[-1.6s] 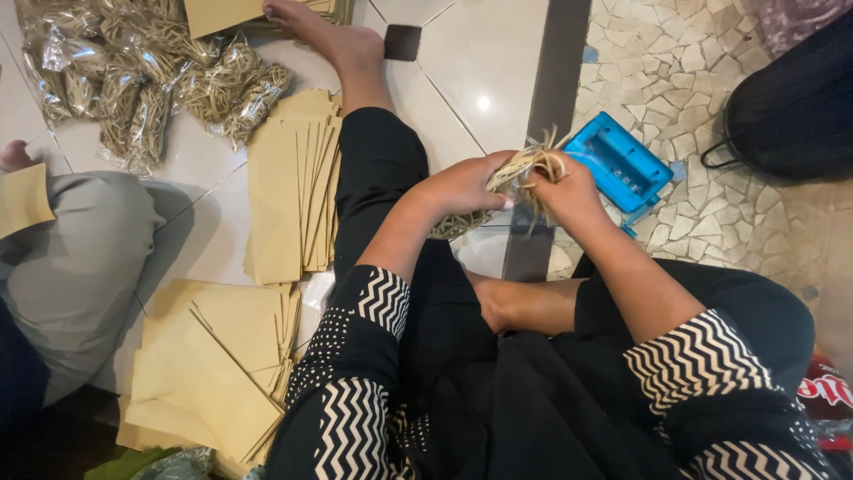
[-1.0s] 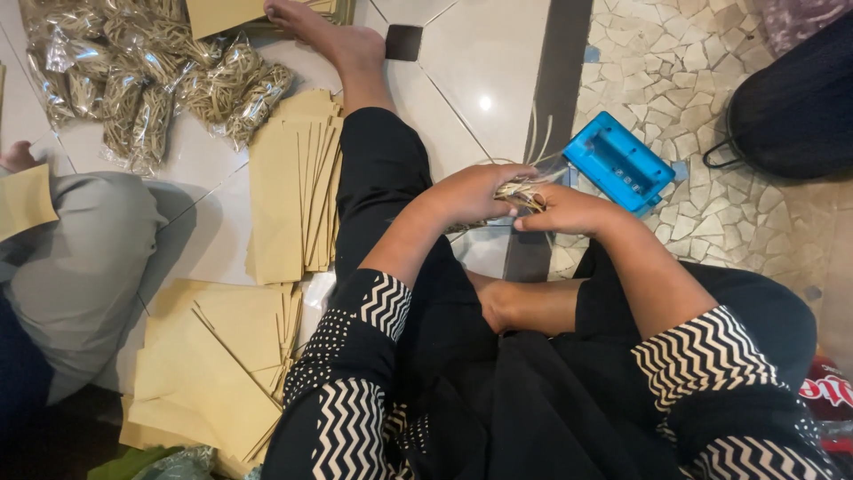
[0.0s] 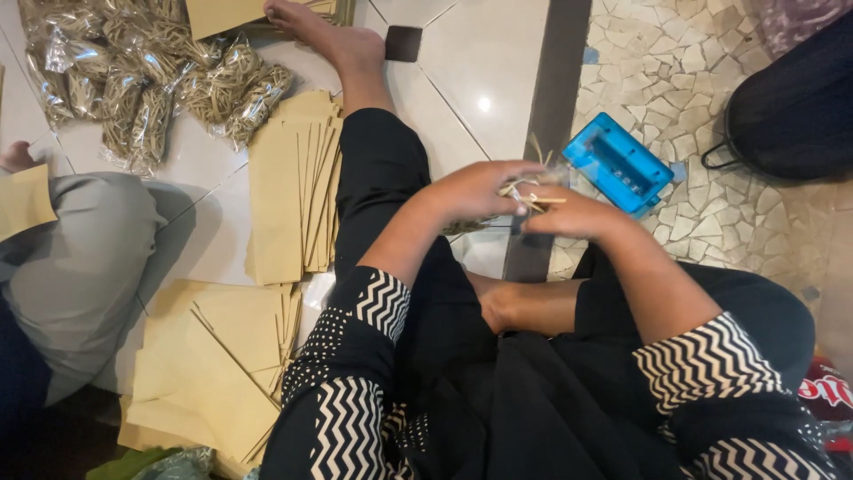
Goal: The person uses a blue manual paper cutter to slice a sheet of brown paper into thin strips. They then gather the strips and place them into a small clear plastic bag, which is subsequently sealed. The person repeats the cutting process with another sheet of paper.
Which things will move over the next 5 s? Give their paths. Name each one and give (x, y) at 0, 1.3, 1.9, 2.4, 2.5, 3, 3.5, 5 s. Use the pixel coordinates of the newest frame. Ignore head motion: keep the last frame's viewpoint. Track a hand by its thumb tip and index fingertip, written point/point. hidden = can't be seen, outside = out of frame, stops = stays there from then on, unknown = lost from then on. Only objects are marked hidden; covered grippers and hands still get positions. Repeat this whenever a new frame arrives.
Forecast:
small clear plastic bag: (490, 216) (494, 198) (505, 202) (512, 224) (503, 221) (508, 230) (506, 225) (505, 243)
bunch of brown paper strips: (509, 197) (511, 172) (493, 199) (500, 226) (489, 225) (494, 234) (489, 236) (487, 259)
left hand: (526, 213)/(547, 167) (534, 188)/(533, 139) (528, 199)/(537, 151) (547, 230)/(561, 186) (540, 213)/(543, 164) (549, 220)/(557, 172) (538, 218)/(544, 174) (535, 217)/(551, 192)
right hand: (532, 230)/(512, 205) (539, 202)/(531, 164) (578, 216)/(544, 173) (538, 246)/(521, 237) (563, 231)/(531, 198) (562, 243)/(532, 208) (593, 217)/(559, 178) (589, 223)/(547, 185)

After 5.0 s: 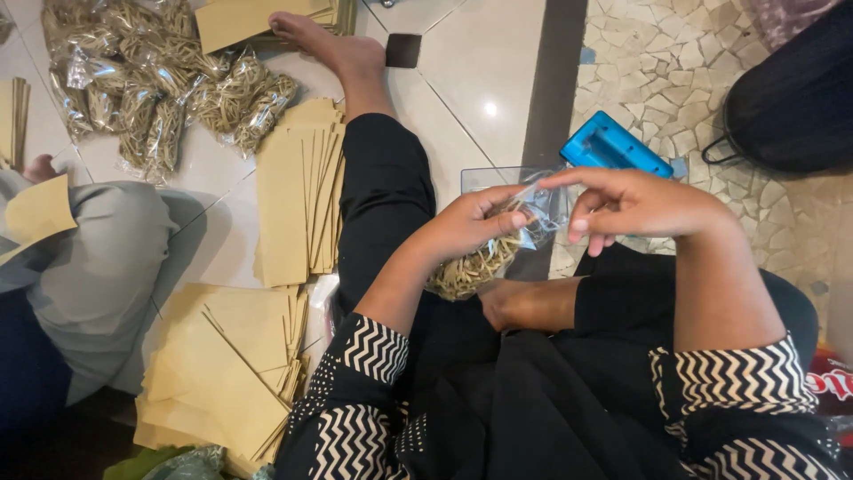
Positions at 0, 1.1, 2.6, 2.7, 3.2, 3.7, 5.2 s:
small clear plastic bag: (498, 244) (494, 250) (491, 256) (491, 257) (488, 256) (491, 268) (528, 254)
bunch of brown paper strips: (481, 260) (479, 262) (474, 270) (476, 271) (472, 272) (479, 279) (528, 270)
left hand: (526, 218)/(542, 193) (524, 225)/(533, 188) (512, 219)/(528, 204) (517, 222)/(533, 207) (507, 213)/(519, 199) (523, 225)/(538, 206) (519, 247)/(499, 182)
right hand: (580, 223)/(539, 186) (563, 237)/(521, 207) (546, 255)/(521, 233) (544, 263)/(516, 238) (559, 236)/(521, 197) (527, 269)/(515, 252) (542, 208)/(546, 198)

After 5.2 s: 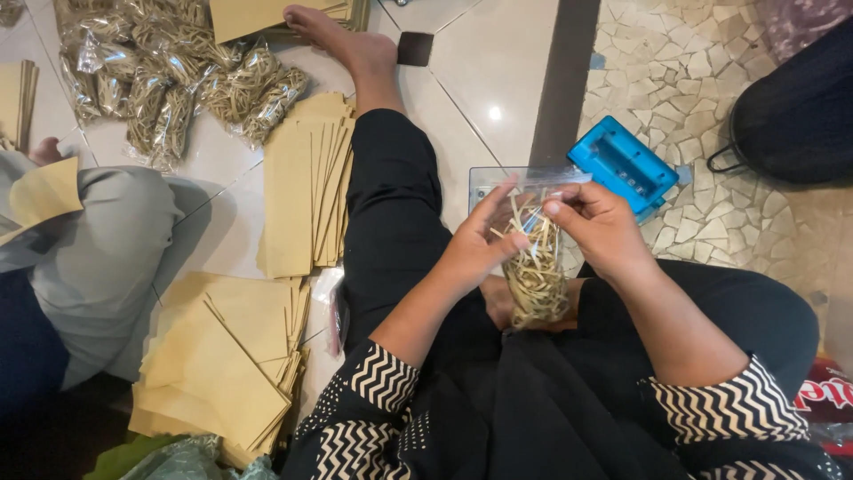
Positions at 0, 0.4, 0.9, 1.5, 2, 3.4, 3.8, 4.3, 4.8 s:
small clear plastic bag: (536, 251) (516, 230) (487, 211) (525, 252) (553, 277) (517, 295) (523, 304) (518, 320) (523, 303)
bunch of brown paper strips: (536, 267) (518, 245) (493, 224) (524, 271) (542, 294) (504, 309) (504, 316) (500, 331) (501, 322)
left hand: (528, 243)/(510, 179) (507, 205)/(504, 193) (473, 181)/(471, 169) (537, 238)/(531, 203) (571, 274)/(579, 232) (541, 273)/(559, 257) (548, 275)/(570, 269) (555, 285)/(577, 287) (532, 267)/(553, 256)
right hand: (552, 207)/(556, 196) (519, 245)/(517, 220) (507, 252)/(504, 234) (605, 202)/(577, 180) (601, 242)/(570, 232) (600, 284)/(566, 282) (590, 315)/(559, 300) (614, 296)/(576, 317) (622, 259)/(577, 254)

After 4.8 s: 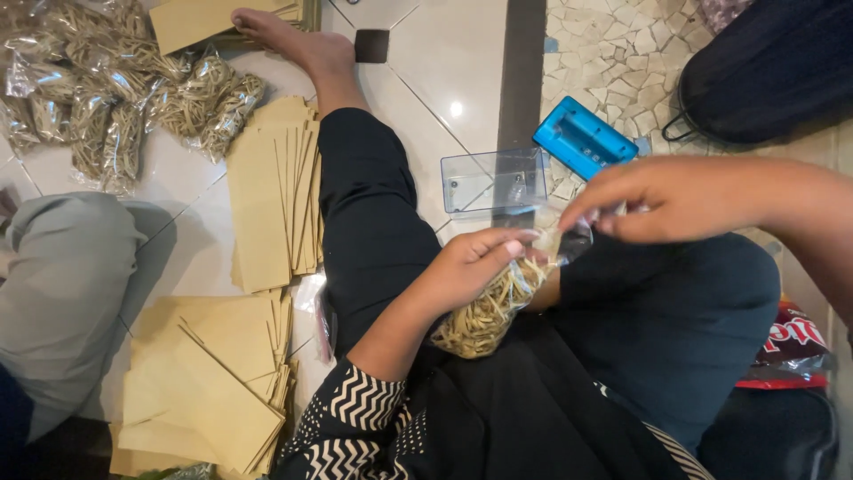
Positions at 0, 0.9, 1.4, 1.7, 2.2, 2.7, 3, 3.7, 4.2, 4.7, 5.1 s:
small clear plastic bag: (513, 284) (524, 238) (518, 239) (523, 254) (548, 263) (545, 241) (536, 234) (530, 226) (522, 230) (509, 253) (520, 259)
bunch of brown paper strips: (493, 305) (523, 263) (517, 265) (521, 265) (548, 269) (542, 268) (532, 257) (526, 254) (522, 257) (511, 271) (522, 281)
left hand: (518, 247)/(536, 235) (504, 222)/(517, 198) (489, 214)/(497, 190) (520, 228)/(530, 203) (540, 252)/(559, 225) (522, 229)/(531, 201) (512, 224)/(517, 196) (498, 213)/(505, 186) (491, 218)/(498, 188) (471, 223)/(475, 190) (472, 239)/(485, 219)
right hand: (604, 228)/(560, 229) (551, 195)/(548, 197) (575, 195)/(578, 177) (524, 224)/(523, 215) (560, 224)/(564, 221) (774, 189)/(762, 188) (761, 213)/(773, 193) (813, 195)/(818, 160) (788, 181)/(778, 160) (547, 218)/(538, 207) (563, 218)/(558, 210)

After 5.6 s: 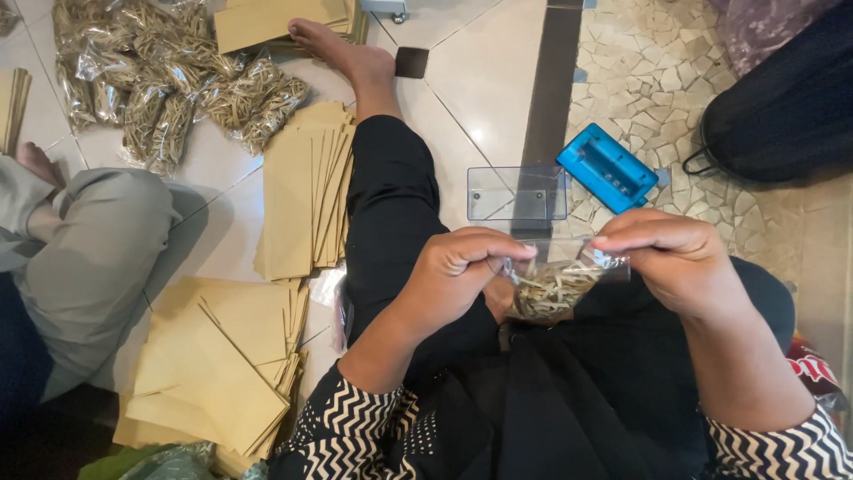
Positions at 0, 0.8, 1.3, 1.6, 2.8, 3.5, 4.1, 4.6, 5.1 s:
small clear plastic bag: (557, 277) (550, 260) (551, 225) (541, 256) (484, 238) (476, 238) (272, 126) stops
bunch of brown paper strips: (553, 288) (550, 271) (558, 238) (544, 269) (485, 243) (476, 242) (271, 126) stops
left hand: (506, 258)/(529, 253) (503, 256)/(529, 241) (516, 241)/(492, 191) (480, 224)/(499, 198) (499, 237)/(486, 220) (491, 271)/(471, 244) (282, 160)/(257, 156) (323, 204)/(296, 188) (447, 193)/(431, 166)
right hand: (613, 251)/(602, 245) (601, 242)/(604, 228) (502, 269)/(488, 236) (584, 213)/(593, 174) (500, 277)/(498, 257) (512, 274)/(504, 259) (498, 293)/(485, 277) (597, 182)/(628, 129) (589, 181)/(614, 117)

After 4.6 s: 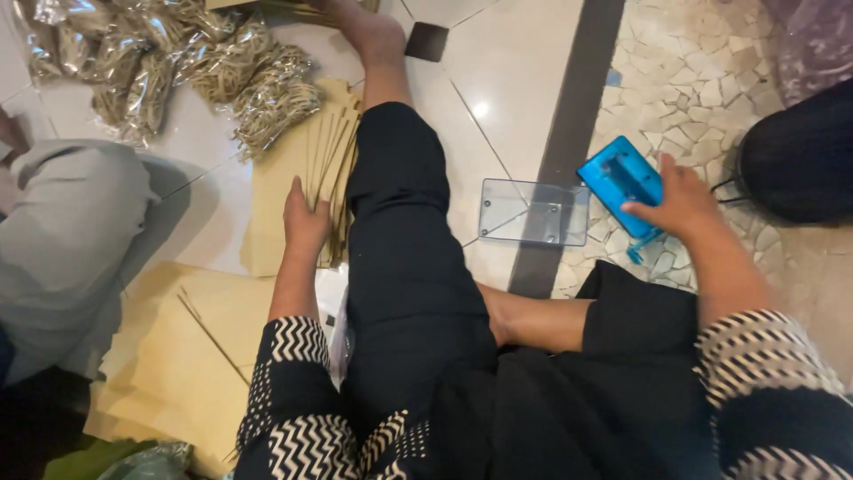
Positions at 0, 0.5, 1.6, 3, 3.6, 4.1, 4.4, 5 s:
blue manual paper cutter: (629, 189) (630, 178) (530, 210) (523, 229) stops
sheet of brown paper: (283, 193) (283, 193) (283, 193) (276, 192) (278, 195) (345, 215) (561, 258) (572, 258)
left hand: (322, 197)/(293, 177) (462, 204)/(446, 170) (481, 218)/(481, 194) (298, 215)/(261, 206) (292, 232)/(289, 225) (335, 238)/(347, 240) (509, 316)/(520, 303) (527, 276)/(531, 281)
right hand: (624, 207)/(664, 151) (617, 207)/(653, 138) (547, 247)/(525, 178) (582, 275)/(583, 230) (565, 283)/(559, 244) (550, 274)/(538, 238) (582, 252)/(584, 226) (591, 263)/(596, 239)

